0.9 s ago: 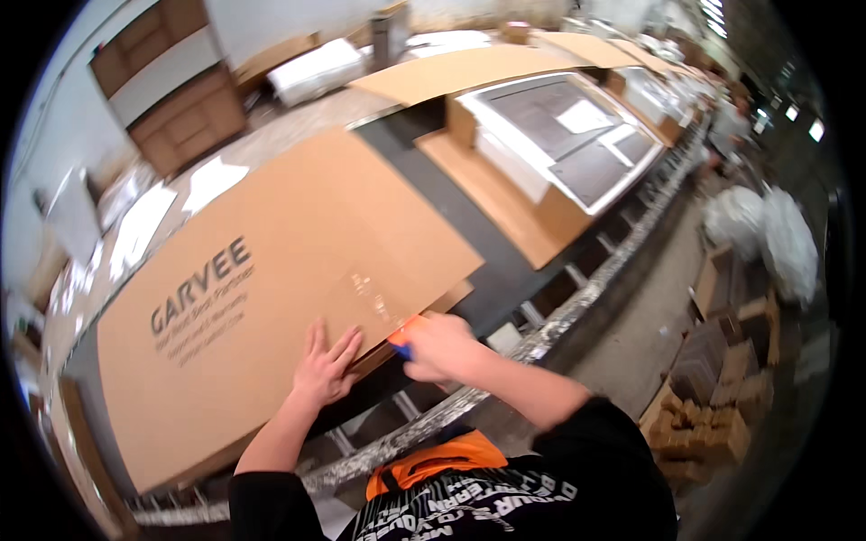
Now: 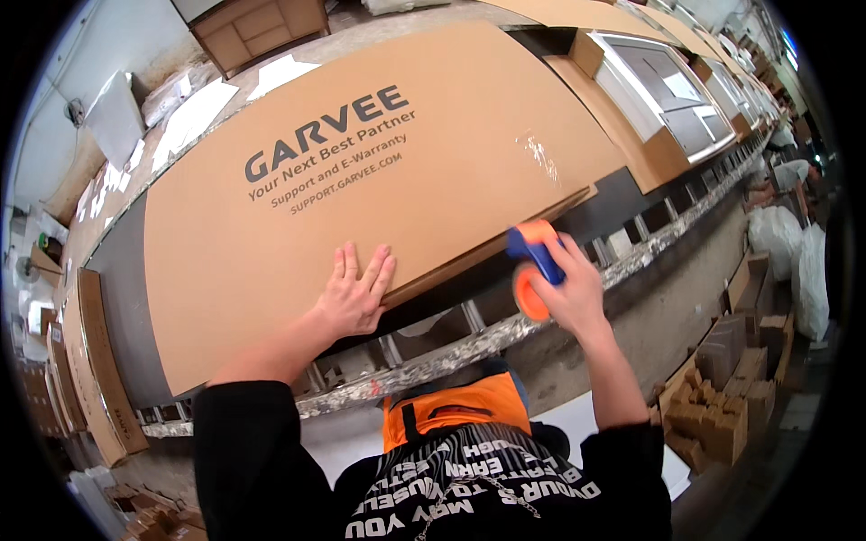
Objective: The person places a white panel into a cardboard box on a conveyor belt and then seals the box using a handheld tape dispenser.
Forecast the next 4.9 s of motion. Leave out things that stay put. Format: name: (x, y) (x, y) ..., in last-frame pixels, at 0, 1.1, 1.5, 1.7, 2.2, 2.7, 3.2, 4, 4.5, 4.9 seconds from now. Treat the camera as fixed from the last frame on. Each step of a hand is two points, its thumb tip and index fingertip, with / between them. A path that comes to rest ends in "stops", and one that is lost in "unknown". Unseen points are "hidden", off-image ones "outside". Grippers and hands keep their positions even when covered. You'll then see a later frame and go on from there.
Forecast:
orange and blue tape dispenser: (534, 268) (407, 322) (238, 315) (285, 314) (317, 360) (208, 383) (268, 391) (277, 410) (281, 373) (276, 351)
left hand: (377, 306)/(387, 258) (368, 316)/(375, 269) (285, 352)/(279, 306) (287, 353)/(284, 312) (259, 360)/(243, 320) (245, 364)/(213, 325) (258, 361)/(229, 314) (273, 371)/(285, 370) (199, 377)/(198, 378) (187, 373)/(171, 385)
right hand: (531, 270)/(540, 232) (421, 341)/(426, 309) (290, 301)/(290, 258) (317, 303)/(331, 288) (339, 374)/(347, 354) (224, 366)/(237, 348) (289, 408)/(287, 386) (332, 404)/(280, 403) (356, 352)/(307, 353) (334, 348)/(295, 341)

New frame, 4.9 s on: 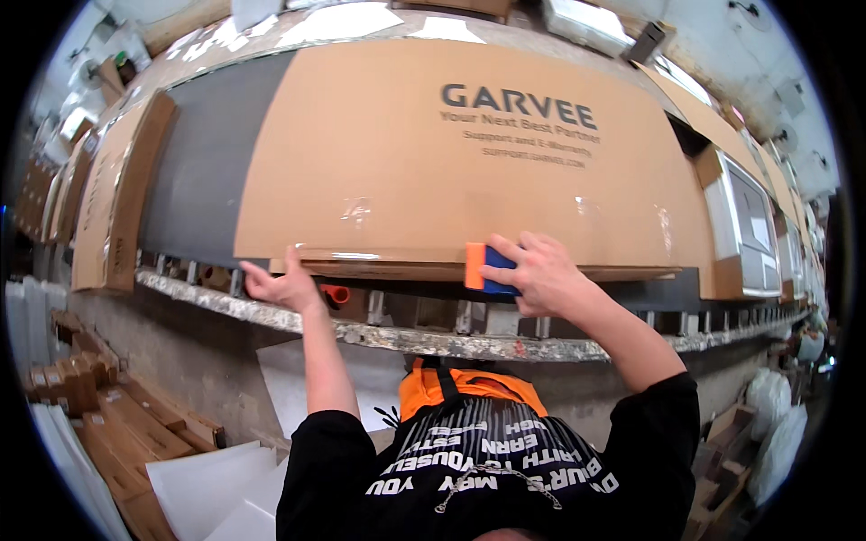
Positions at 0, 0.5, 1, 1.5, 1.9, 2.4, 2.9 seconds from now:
orange and blue tape dispenser: (490, 272) (517, 274) (692, 272) (699, 315) (682, 224) (617, 199) (617, 199)
large GARVEE cardboard box: (474, 162) (474, 162) (474, 162) (474, 162) (474, 162) (439, 171) (435, 163)
left hand: (279, 251)/(248, 255) (335, 246)/(330, 225) (612, 274)/(614, 228) (645, 272)/(647, 229) (592, 268)/(605, 221) (390, 277)/(371, 211) (346, 252)/(345, 193)
right hand: (521, 294)/(487, 272) (527, 304)/(517, 280) (680, 291)/(673, 279) (677, 330)/(671, 317) (672, 218)/(664, 199) (635, 205)/(650, 199) (638, 248)/(629, 250)

